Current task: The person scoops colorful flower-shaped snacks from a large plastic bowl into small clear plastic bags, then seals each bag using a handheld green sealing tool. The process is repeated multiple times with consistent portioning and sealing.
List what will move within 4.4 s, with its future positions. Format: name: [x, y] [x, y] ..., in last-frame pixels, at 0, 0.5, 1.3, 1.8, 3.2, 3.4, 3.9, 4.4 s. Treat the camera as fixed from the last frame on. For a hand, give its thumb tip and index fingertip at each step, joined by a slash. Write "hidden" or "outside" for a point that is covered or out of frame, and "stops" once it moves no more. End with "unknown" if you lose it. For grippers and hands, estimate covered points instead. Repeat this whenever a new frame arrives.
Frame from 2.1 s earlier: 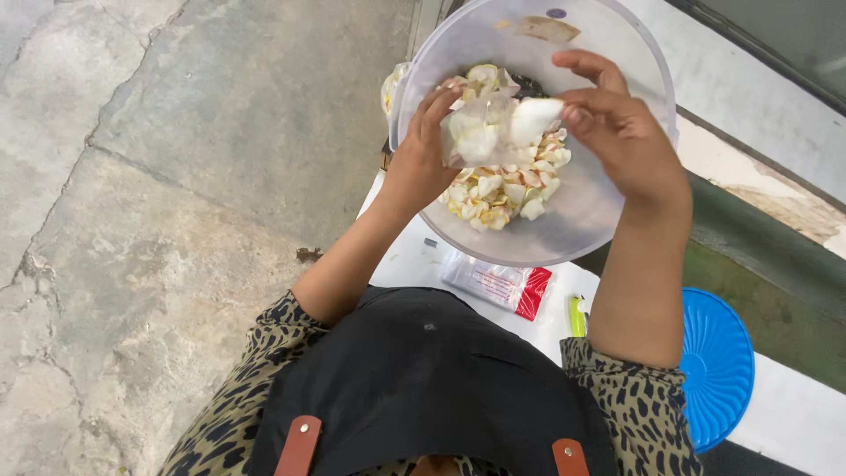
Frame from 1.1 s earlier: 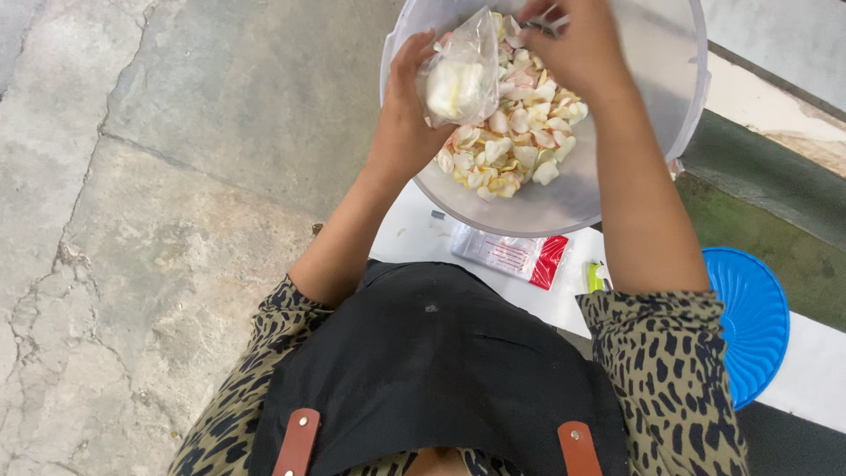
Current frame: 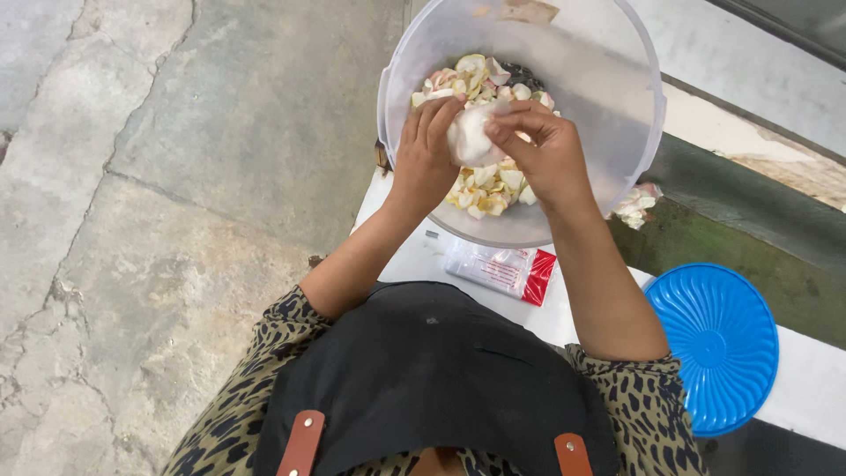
small clear plastic bag of snacks: [476, 135] [508, 185] [599, 327] [640, 342] [660, 333] [681, 323] [664, 344] [657, 334]
left hand: [459, 148]/[459, 100] [519, 228]/[523, 149] [569, 342]/[589, 302] [604, 319]/[613, 313] [638, 314]/[632, 302] [645, 334]/[639, 308] [642, 321]/[639, 323] [637, 298]/[634, 293]
right hand: [491, 133]/[492, 130] [518, 218]/[537, 193] [642, 343]/[667, 329] [628, 327]/[636, 321] [646, 321]/[656, 318] [649, 319]/[668, 313] [668, 332]/[665, 326] [645, 306]/[656, 306]

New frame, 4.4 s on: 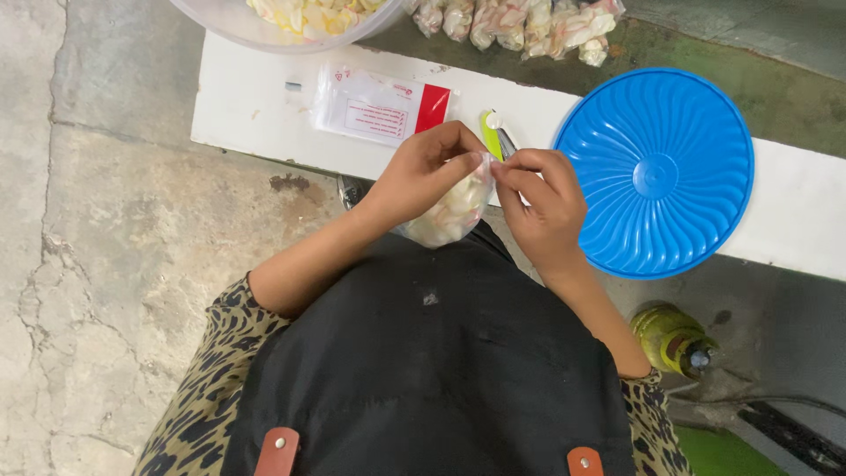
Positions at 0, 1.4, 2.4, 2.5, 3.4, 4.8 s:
small clear plastic bag of snacks: [451, 209] [451, 173] [437, 185] [438, 184] [577, 2] [577, 2]
green and white stapler: [496, 135] [558, 127] [475, 185] [469, 182] [492, 163] hidden
left hand: [479, 167]/[481, 162] [459, 149]/[458, 141] [427, 133]/[420, 124] [430, 136]/[419, 114] [356, 136]/[355, 123] [250, 22]/outside
right hand: [496, 175]/[502, 173] [572, 99]/[561, 102] [449, 200]/[456, 156] [446, 192]/[454, 159] [480, 163]/[485, 138] [410, 98]/[402, 97]

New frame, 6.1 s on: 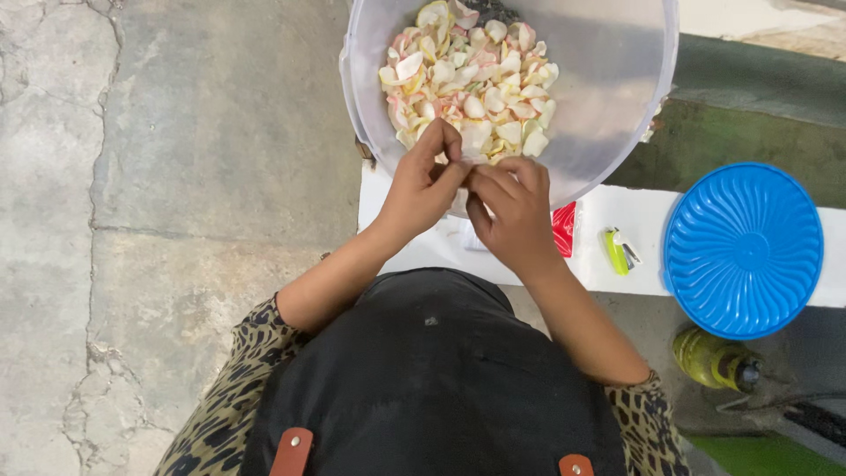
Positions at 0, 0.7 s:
small empty clear plastic bag: [465, 172] [432, 137]
left hand: [460, 162]/[450, 154] [452, 156]/[421, 102]
right hand: [472, 191]/[473, 177] [504, 51]/[503, 24]

